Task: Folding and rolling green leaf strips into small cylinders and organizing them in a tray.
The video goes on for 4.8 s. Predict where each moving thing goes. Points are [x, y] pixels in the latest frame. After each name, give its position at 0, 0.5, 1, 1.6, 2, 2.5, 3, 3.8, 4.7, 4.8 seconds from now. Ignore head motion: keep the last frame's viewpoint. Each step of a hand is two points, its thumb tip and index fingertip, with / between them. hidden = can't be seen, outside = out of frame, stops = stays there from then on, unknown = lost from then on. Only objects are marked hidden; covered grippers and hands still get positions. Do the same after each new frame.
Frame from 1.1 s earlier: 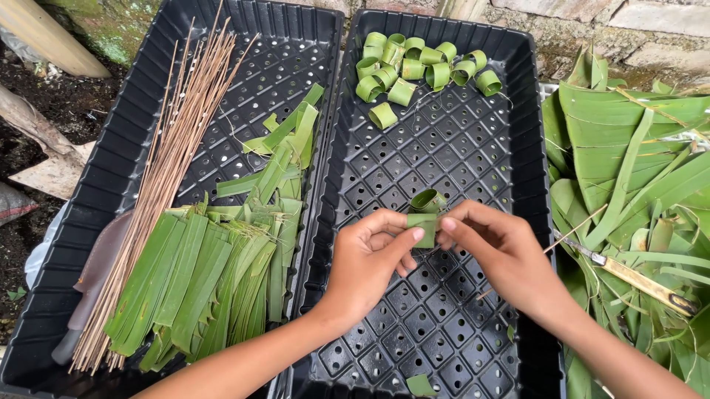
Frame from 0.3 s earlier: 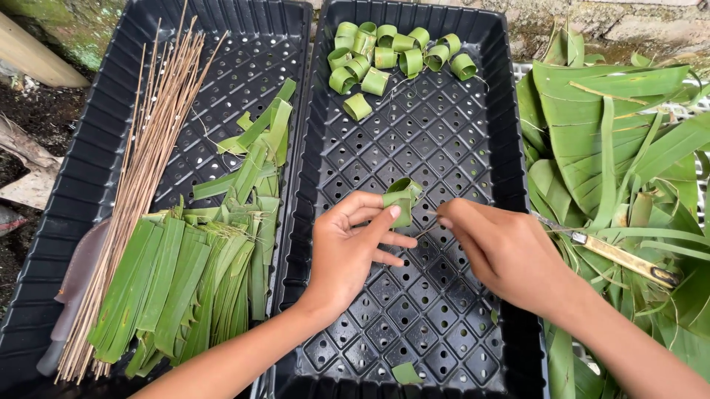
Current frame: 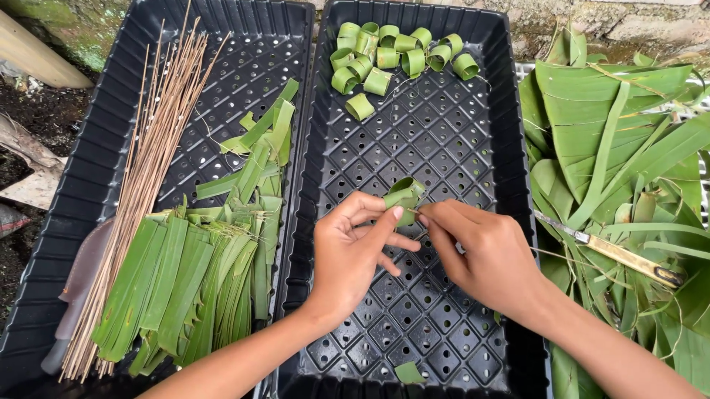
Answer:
rolled green leaf strip: [402, 207] [401, 204] [408, 207] [411, 221] [413, 219] [414, 215] [412, 208] [408, 210] [383, 212] [367, 208]
thin brown stick: [499, 237] [505, 243] [506, 247] [506, 244] [505, 249] [506, 243] [503, 238] [502, 254] [516, 240] [516, 223]
left hand: [399, 211]/[396, 219] [401, 214]/[394, 224] [402, 223]/[409, 208] [397, 214]/[413, 218] [398, 217]/[414, 220] [412, 225]/[415, 223] [406, 217]/[413, 218] [404, 223]/[405, 224] [384, 214]/[394, 214] [369, 210]/[379, 209]
right hand: [434, 220]/[425, 224] [431, 220]/[423, 225] [430, 222]/[422, 227] [432, 223]/[418, 240] [432, 229]/[429, 235] [432, 223]/[429, 232] [428, 214]/[422, 239] [429, 241]/[437, 254] [459, 217]/[467, 225] [462, 209]/[471, 216]

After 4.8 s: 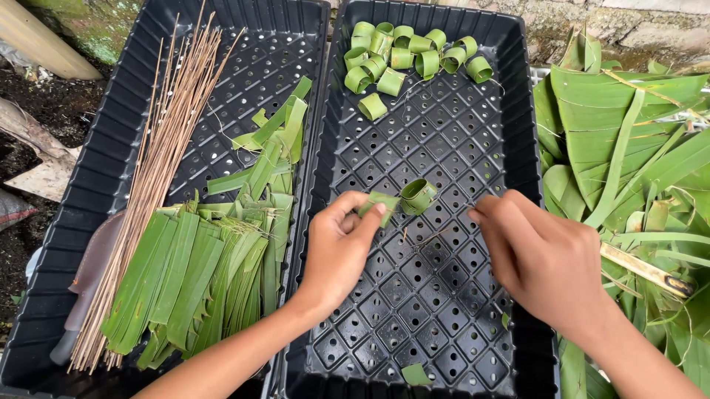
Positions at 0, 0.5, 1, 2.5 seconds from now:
rolled green leaf strip: [379, 207] [377, 197] [374, 195] [314, 214]
thin brown stick: [532, 227] [525, 258] [522, 258] hidden
left hand: [382, 210]/[392, 209] [371, 195]/[368, 179] [361, 200]/[375, 176] [179, 294]/[167, 260]
right hand: [478, 212]/[486, 219] [456, 249]/[473, 248] [452, 249]/[462, 235] [186, 257]/[191, 212]

